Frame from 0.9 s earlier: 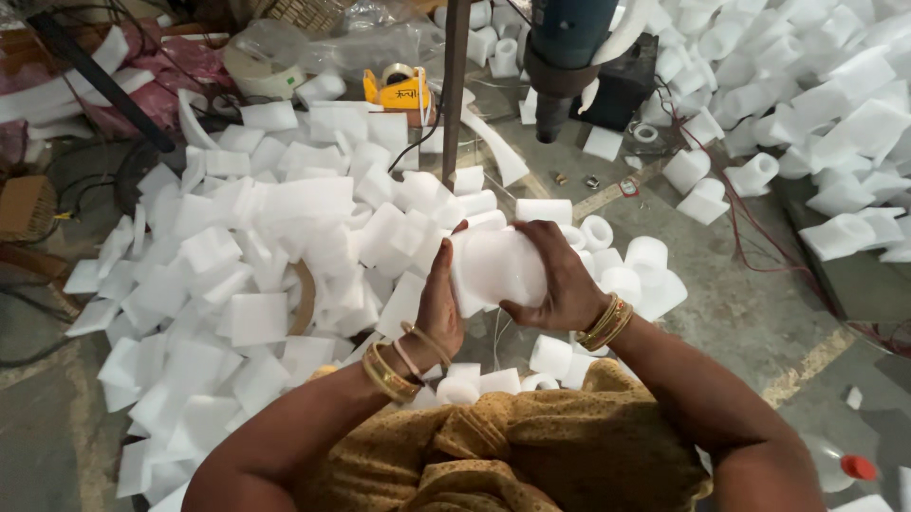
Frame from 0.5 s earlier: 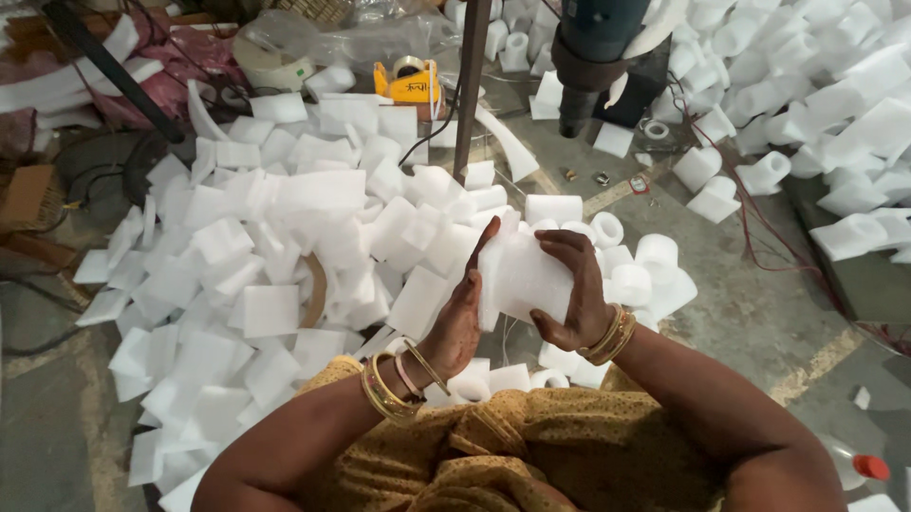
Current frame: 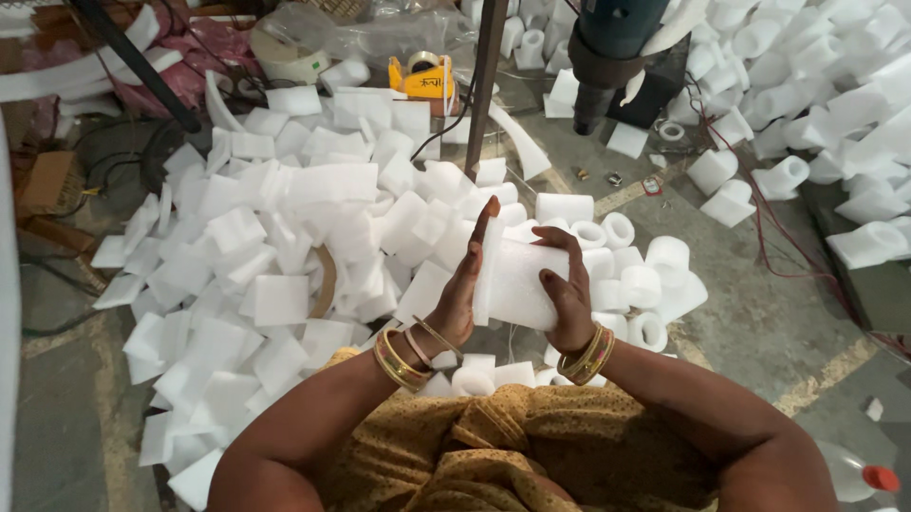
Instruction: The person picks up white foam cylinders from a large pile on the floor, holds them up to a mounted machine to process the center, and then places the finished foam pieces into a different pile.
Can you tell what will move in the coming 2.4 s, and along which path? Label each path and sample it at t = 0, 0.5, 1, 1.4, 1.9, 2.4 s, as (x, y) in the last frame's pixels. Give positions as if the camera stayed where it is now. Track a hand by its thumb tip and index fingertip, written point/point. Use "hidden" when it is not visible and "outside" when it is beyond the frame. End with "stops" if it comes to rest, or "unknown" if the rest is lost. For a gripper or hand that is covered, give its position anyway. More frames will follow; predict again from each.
white foam cylinder with square base: (520, 282) (504, 287) (505, 288) (509, 284) (497, 305) (498, 285)
left hand: (472, 244)/(492, 202) (462, 222)/(492, 208) (463, 224)/(488, 215) (467, 220)/(485, 198) (482, 223)/(508, 221) (484, 253)/(494, 197)
right hand: (543, 276)/(538, 233) (521, 290)/(525, 236) (524, 285)/(519, 237) (541, 256)/(517, 236) (507, 346)/(501, 310) (513, 322)/(514, 247)

